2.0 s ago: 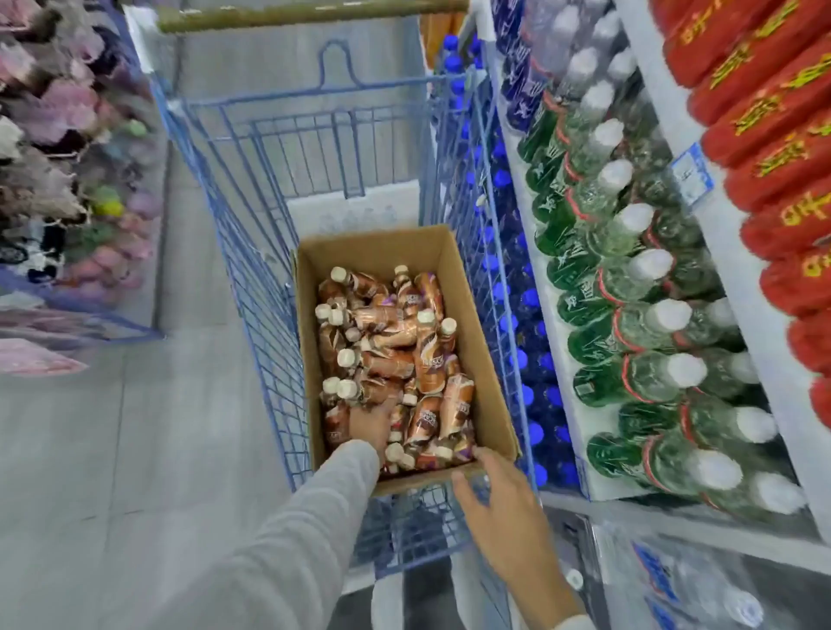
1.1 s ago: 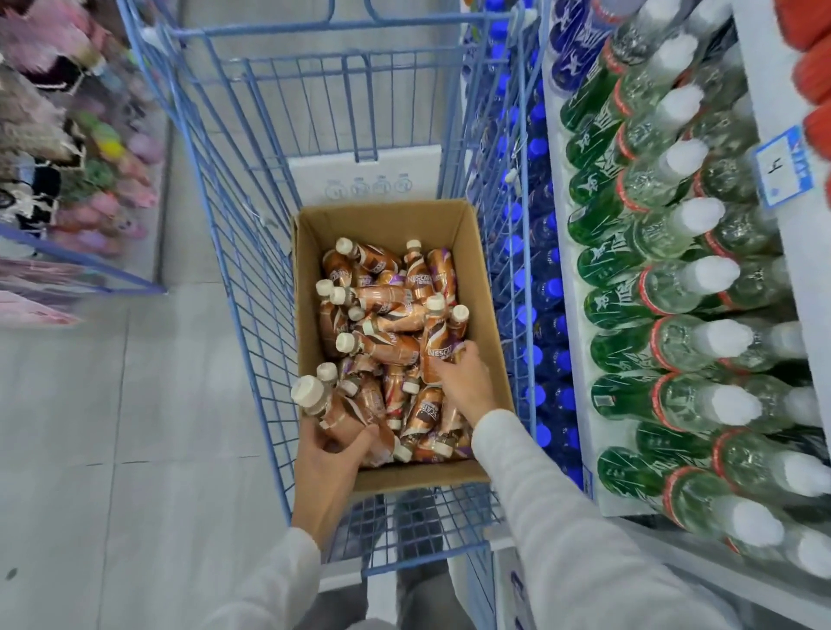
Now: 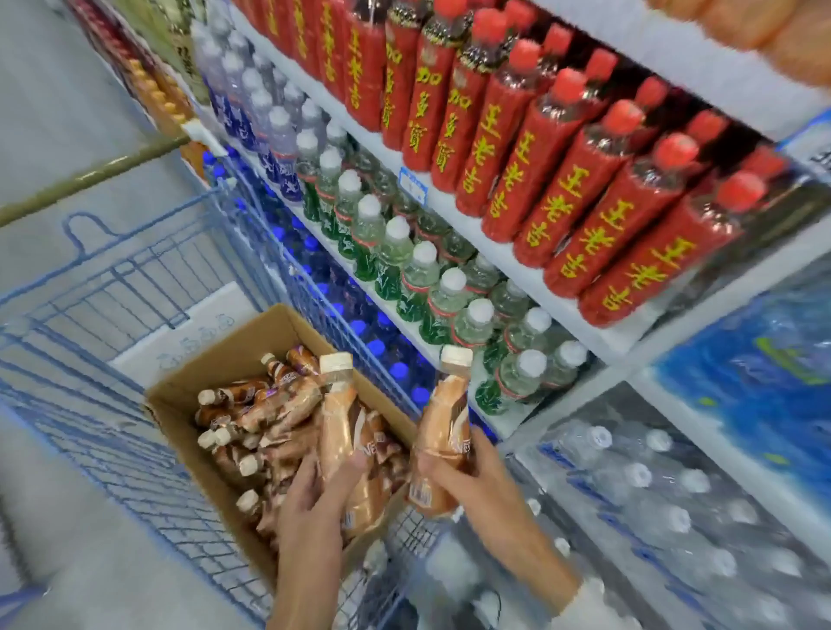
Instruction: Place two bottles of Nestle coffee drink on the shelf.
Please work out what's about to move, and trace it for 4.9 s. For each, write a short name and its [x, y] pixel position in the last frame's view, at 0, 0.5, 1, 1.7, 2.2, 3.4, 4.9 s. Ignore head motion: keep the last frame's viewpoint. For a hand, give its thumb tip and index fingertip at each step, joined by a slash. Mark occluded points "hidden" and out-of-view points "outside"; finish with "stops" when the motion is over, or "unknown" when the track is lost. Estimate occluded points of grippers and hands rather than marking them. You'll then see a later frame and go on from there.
brown Nescafe coffee bottle: [347, 444] outside outside outside outside outside outside
brown Nescafe coffee bottle: [441, 431] outside hidden outside outside outside outside
left hand: [361, 455]/[320, 431] outside/[830, 486] outside outside outside outside outside
right hand: [419, 459]/[430, 426] outside outside outside outside outside outside

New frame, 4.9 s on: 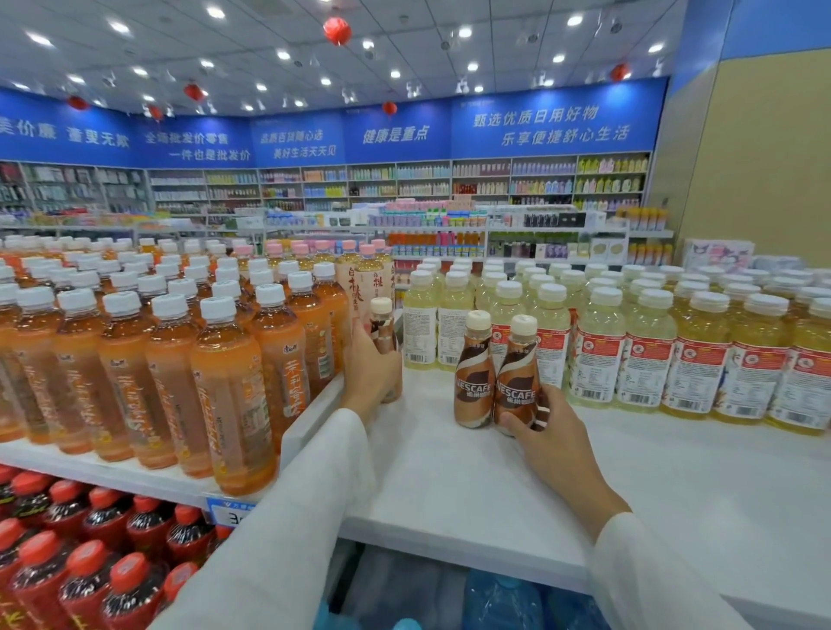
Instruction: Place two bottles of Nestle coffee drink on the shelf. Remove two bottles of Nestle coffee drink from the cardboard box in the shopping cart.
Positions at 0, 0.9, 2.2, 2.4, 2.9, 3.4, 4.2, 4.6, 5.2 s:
brown Nescafe coffee bottle: [474, 373] [474, 373] [458, 365] [433, 360] [416, 356] stops
brown Nescafe coffee bottle: [517, 377] [516, 375] [500, 372] [477, 366] [454, 359] stops
left hand: [391, 356]/[369, 316] [406, 360]/[361, 331] [473, 407]/[446, 397] [451, 401]/[428, 390] [430, 391]/[412, 389] [429, 394]/[401, 386] [419, 478]/[401, 448] outside unknown
right hand: [503, 412]/[525, 381] [504, 412]/[525, 384] [484, 411]/[505, 383] [464, 403]/[484, 377] [441, 397]/[462, 372] [441, 395]/[464, 370] [523, 492]/[535, 460] outside outside

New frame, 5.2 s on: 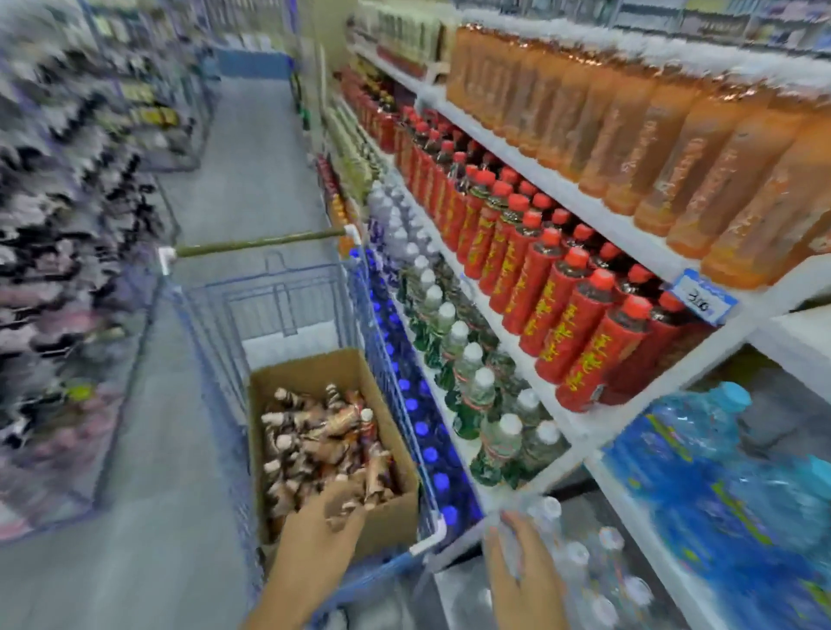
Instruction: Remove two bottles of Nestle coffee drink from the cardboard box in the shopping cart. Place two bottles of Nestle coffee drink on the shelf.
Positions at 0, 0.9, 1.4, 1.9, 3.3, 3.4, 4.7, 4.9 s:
brown Nescafe coffee bottle: hidden [314, 440] [301, 431] [274, 452] [524, 413] [580, 441] outside outside
brown Nescafe coffee bottle: hidden [328, 414] [328, 414] [324, 432] [589, 463] [653, 499] outside outside
left hand: [363, 508]/[362, 488] [325, 428]/[313, 450] [317, 422]/[292, 439] [287, 451]/[267, 450] [533, 417]/[529, 406] [599, 456]/[594, 441] outside outside
right hand: [475, 524]/[484, 507] [356, 465]/[361, 452] [338, 413]/[345, 407] [333, 435]/[329, 412] [558, 461]/[583, 458] [630, 502]/[659, 503] outside outside

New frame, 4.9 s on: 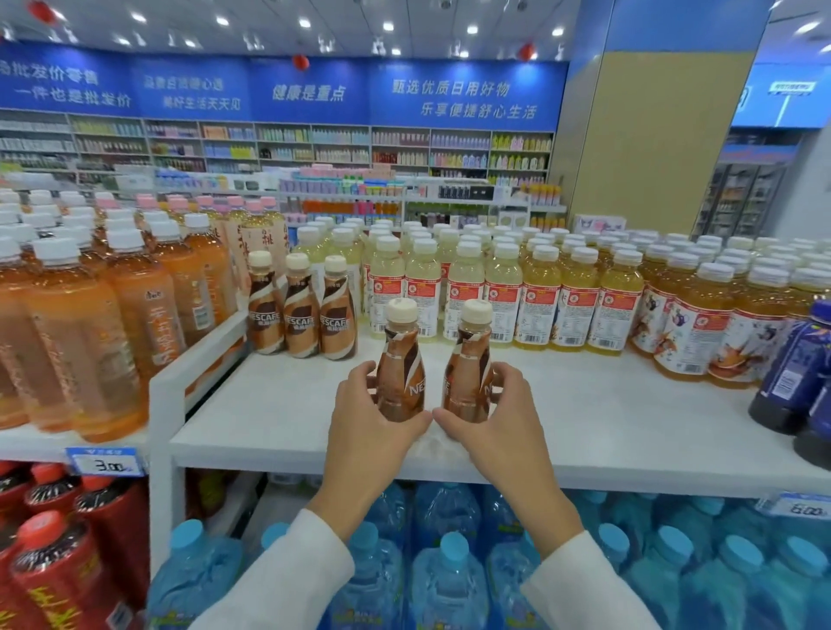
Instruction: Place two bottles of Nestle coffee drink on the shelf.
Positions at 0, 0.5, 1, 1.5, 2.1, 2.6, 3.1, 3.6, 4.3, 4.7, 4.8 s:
brown Nescafe coffee bottle: [400, 364] [398, 369] [403, 369] [394, 344] [379, 310] [373, 308] [373, 309] [371, 308] [369, 315] [369, 315] hidden
brown Nescafe coffee bottle: [469, 365] [458, 369] [454, 370] [443, 349] [419, 317] [413, 315] [412, 315] [412, 315] [412, 319] [412, 319] hidden
left hand: [434, 408]/[383, 363] [410, 418]/[388, 372] [421, 420]/[394, 374] [408, 381]/[383, 356] [389, 342]/[368, 340] [384, 339]/[364, 343] [383, 340]/[362, 343] [381, 343]/[360, 345] [262, 516]/[256, 486] outside outside
right hand: [436, 409]/[488, 362] [452, 420]/[465, 373] [438, 420]/[459, 379] [421, 387]/[440, 358] [405, 352]/[421, 328] [399, 349]/[416, 327] [398, 349]/[415, 326] [398, 353]/[418, 326] [353, 492]/[366, 443] outside outside

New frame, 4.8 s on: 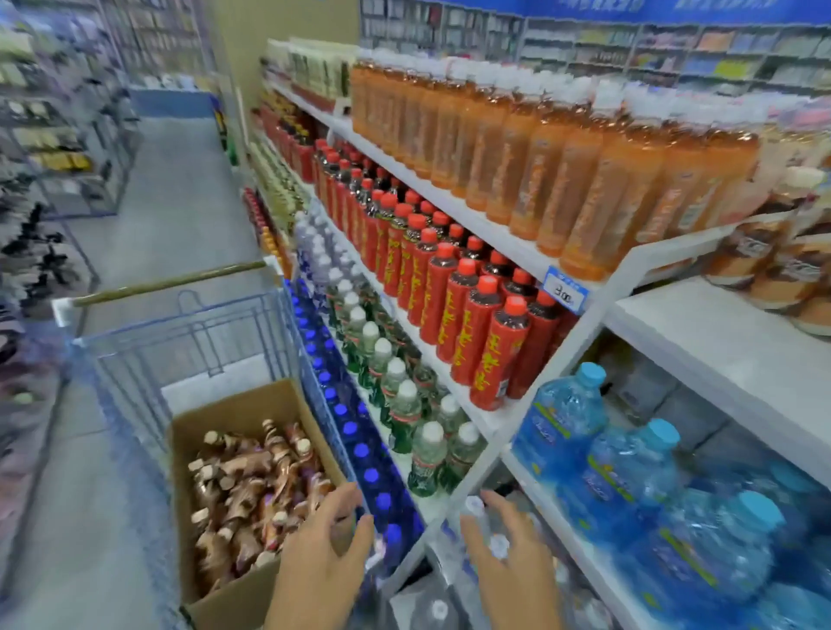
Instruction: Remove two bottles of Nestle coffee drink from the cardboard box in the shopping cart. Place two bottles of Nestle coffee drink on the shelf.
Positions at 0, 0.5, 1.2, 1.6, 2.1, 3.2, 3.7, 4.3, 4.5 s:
brown Nescafe coffee bottle: hidden [212, 564] [212, 564] [205, 571] [226, 555] [179, 601] [228, 505] [347, 479] [422, 497]
brown Nescafe coffee bottle: hidden [242, 502] [242, 502] [242, 502] [242, 502] [236, 502] [261, 425] [397, 466] [485, 507]
left hand: [372, 518]/[368, 485] [231, 549]/[226, 532] [214, 517]/[201, 522] [226, 537]/[195, 529] [237, 519]/[202, 510] [161, 510]/[143, 519] [212, 441]/[206, 437] [348, 449]/[348, 422] [448, 485]/[440, 451]
right hand: [456, 515]/[469, 494] [304, 531]/[310, 504] [288, 497]/[295, 487] [300, 510]/[306, 499] [290, 490]/[298, 483] [244, 510]/[236, 488] [239, 444]/[264, 429] [368, 475]/[395, 468] [449, 507]/[483, 508]

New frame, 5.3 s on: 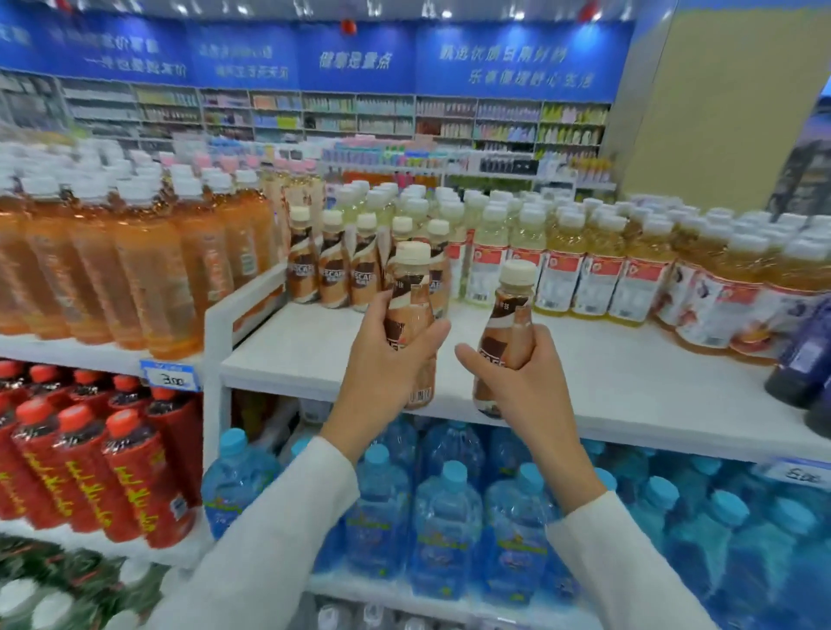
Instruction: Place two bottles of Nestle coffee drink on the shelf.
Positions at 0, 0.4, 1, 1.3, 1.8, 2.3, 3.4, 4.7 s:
brown Nescafe coffee bottle: [410, 325] [417, 312] [419, 315] [421, 316] [397, 312] [290, 279] [283, 267] [279, 265]
brown Nescafe coffee bottle: [504, 340] [494, 325] [486, 324] [475, 323] [444, 317] [331, 282] [318, 271] [314, 270]
left hand: [446, 320]/[421, 297] [450, 315]/[429, 285] [439, 362]/[413, 310] [445, 363]/[411, 319] [411, 351]/[383, 321] [310, 307]/[293, 298] [299, 303]/[285, 303] [269, 347]/[271, 331]
right hand: [460, 346]/[497, 340] [457, 333]/[490, 322] [460, 367]/[495, 335] [457, 371]/[480, 332] [428, 360]/[451, 329] [325, 317]/[344, 295] [312, 303]/[335, 283] [326, 348]/[342, 328]

